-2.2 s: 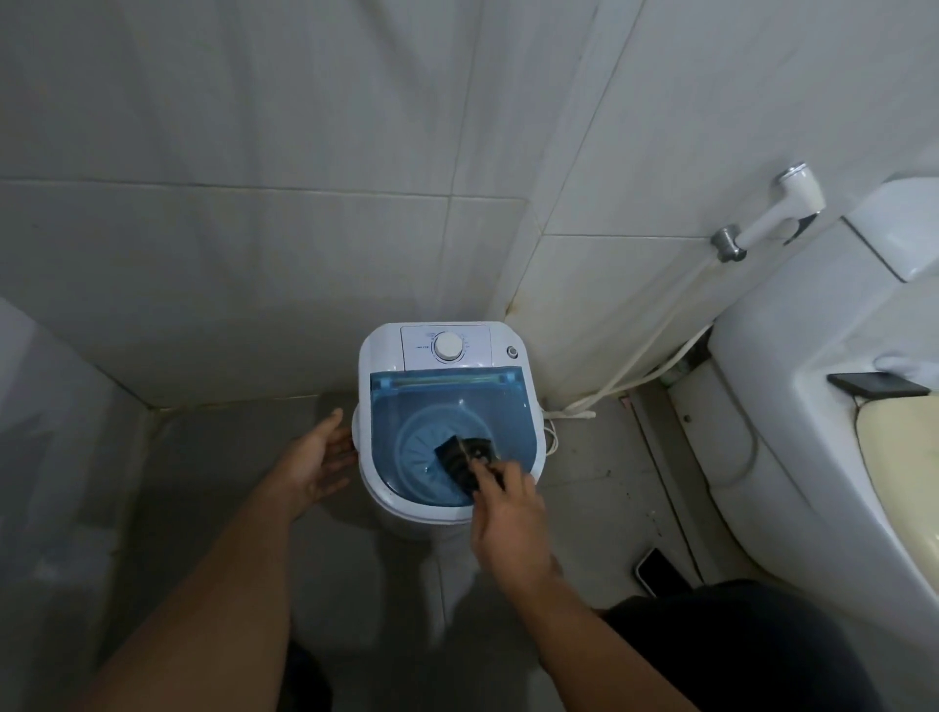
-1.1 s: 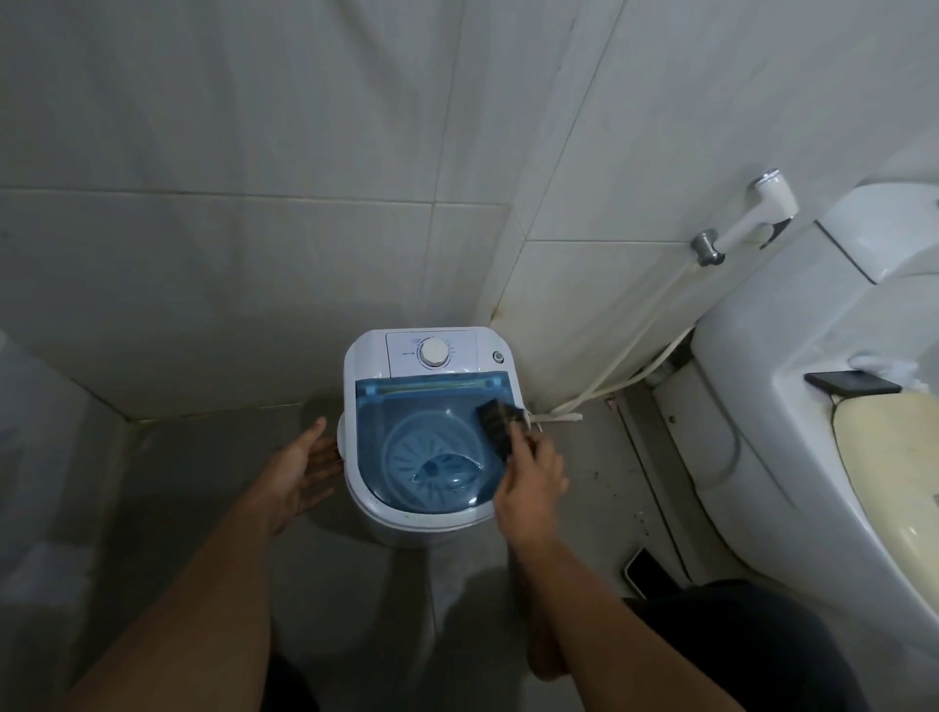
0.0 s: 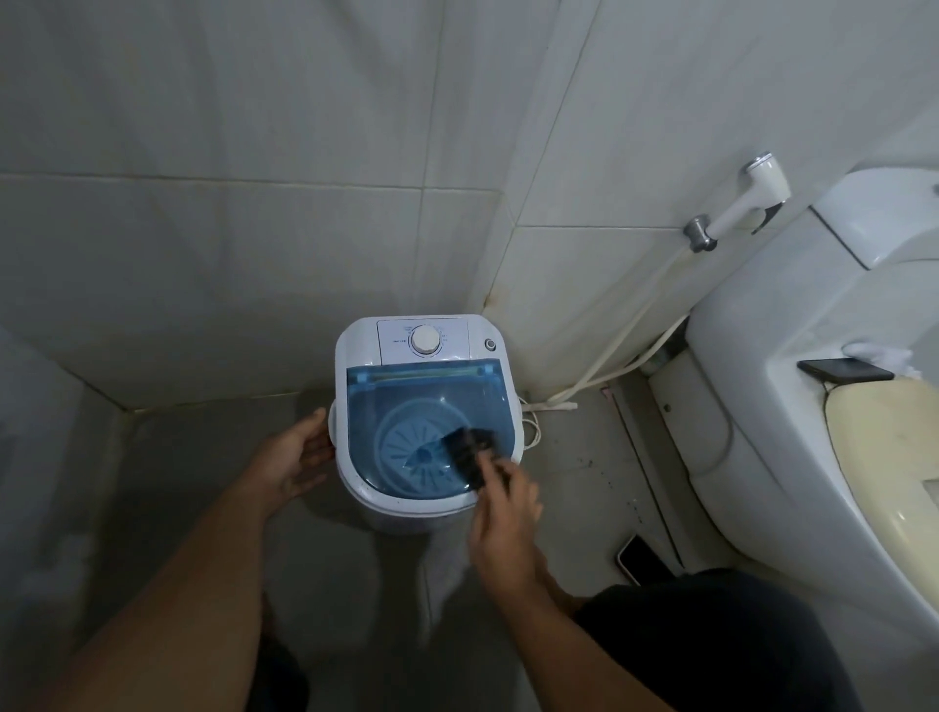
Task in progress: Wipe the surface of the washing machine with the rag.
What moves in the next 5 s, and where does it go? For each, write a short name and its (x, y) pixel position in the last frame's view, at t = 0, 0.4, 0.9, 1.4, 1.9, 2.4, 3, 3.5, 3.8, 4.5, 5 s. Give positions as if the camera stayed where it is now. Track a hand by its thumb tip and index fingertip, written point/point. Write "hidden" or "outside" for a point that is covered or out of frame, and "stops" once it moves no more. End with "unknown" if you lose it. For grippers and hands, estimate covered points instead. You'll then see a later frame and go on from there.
dark striped rag: (469, 454) (494, 421) (370, 490) (427, 419) (386, 570) (375, 587) (323, 514) (304, 487) (346, 347) (344, 311) (318, 438)
left hand: (331, 411)/(343, 426) (330, 411)/(343, 426) (322, 408)/(339, 428) (288, 397)/(317, 422) (292, 395)/(318, 418) (294, 397)/(319, 420) (277, 395)/(308, 416) (223, 398)/(266, 412) (242, 404)/(285, 421) (222, 389)/(276, 425) (261, 394)/(301, 426)
right hand: (483, 501)/(483, 455) (506, 465)/(506, 428) (400, 539)/(379, 505) (452, 457)/(450, 411) (425, 588)/(388, 553) (408, 605)/(373, 573) (362, 524)/(329, 497) (338, 510)/(307, 484) (372, 359)/(360, 330) (368, 335)/(360, 305) (347, 462)/(332, 438)

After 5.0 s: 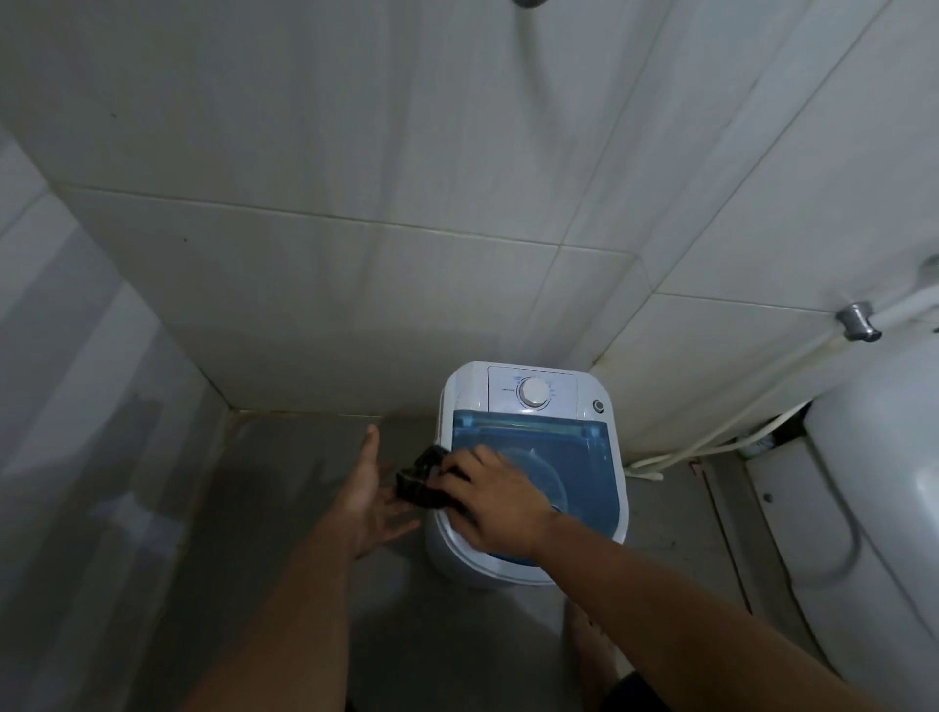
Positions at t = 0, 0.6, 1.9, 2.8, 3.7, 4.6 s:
dark striped rag: (424, 479) (452, 417) (456, 406) (417, 456) (442, 437) (435, 602)
left hand: (380, 427)/(403, 461) (375, 423)/(402, 450) (380, 420)/(403, 449) (373, 423)/(420, 454) stops
right hand: (450, 510)/(436, 481) (475, 415)/(475, 393) (485, 443)/(466, 399) (440, 488)/(425, 452) (450, 465)/(453, 439) (469, 606)/(439, 589)

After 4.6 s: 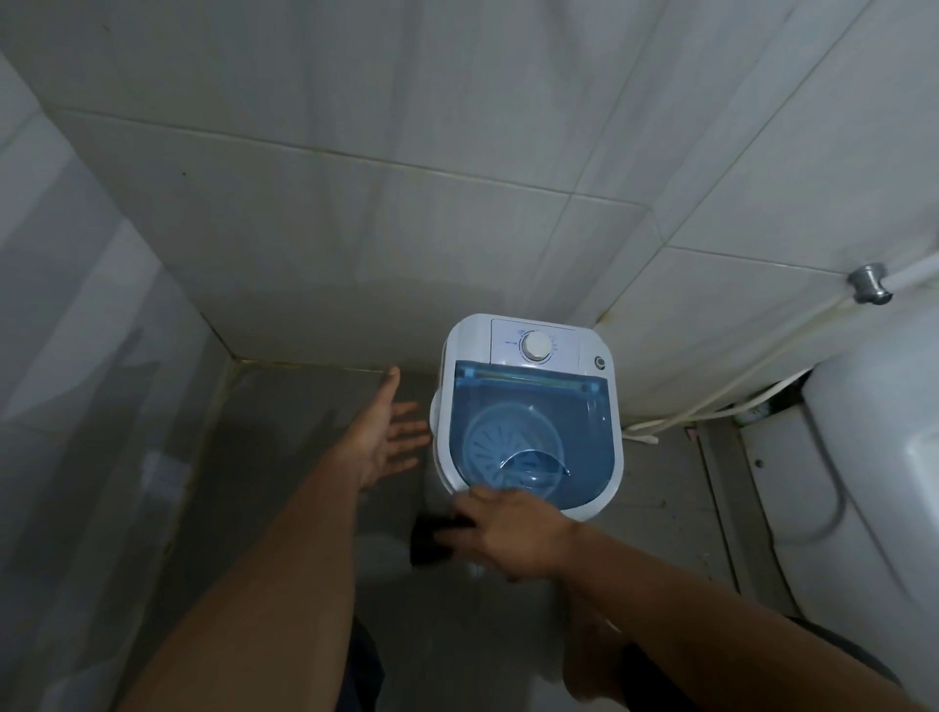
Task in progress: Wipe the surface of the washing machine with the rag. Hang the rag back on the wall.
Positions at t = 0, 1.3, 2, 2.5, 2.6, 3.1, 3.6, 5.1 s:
dark striped rag: (433, 539) (517, 474) (534, 465) (521, 376) (495, 367) (411, 492) (583, 521) hidden
left hand: (400, 367)/(425, 404) (418, 371)/(432, 405) (418, 373)/(437, 407) (388, 361)/(402, 398) (384, 363)/(398, 401) (341, 375)/(356, 390) (593, 395)/(575, 377) unknown
right hand: (465, 544)/(437, 528) (525, 519)/(525, 483) (538, 513)/(544, 472) (537, 392)/(538, 366) (507, 392)/(508, 362) (420, 487)/(390, 460) (527, 535)/(610, 346) unknown

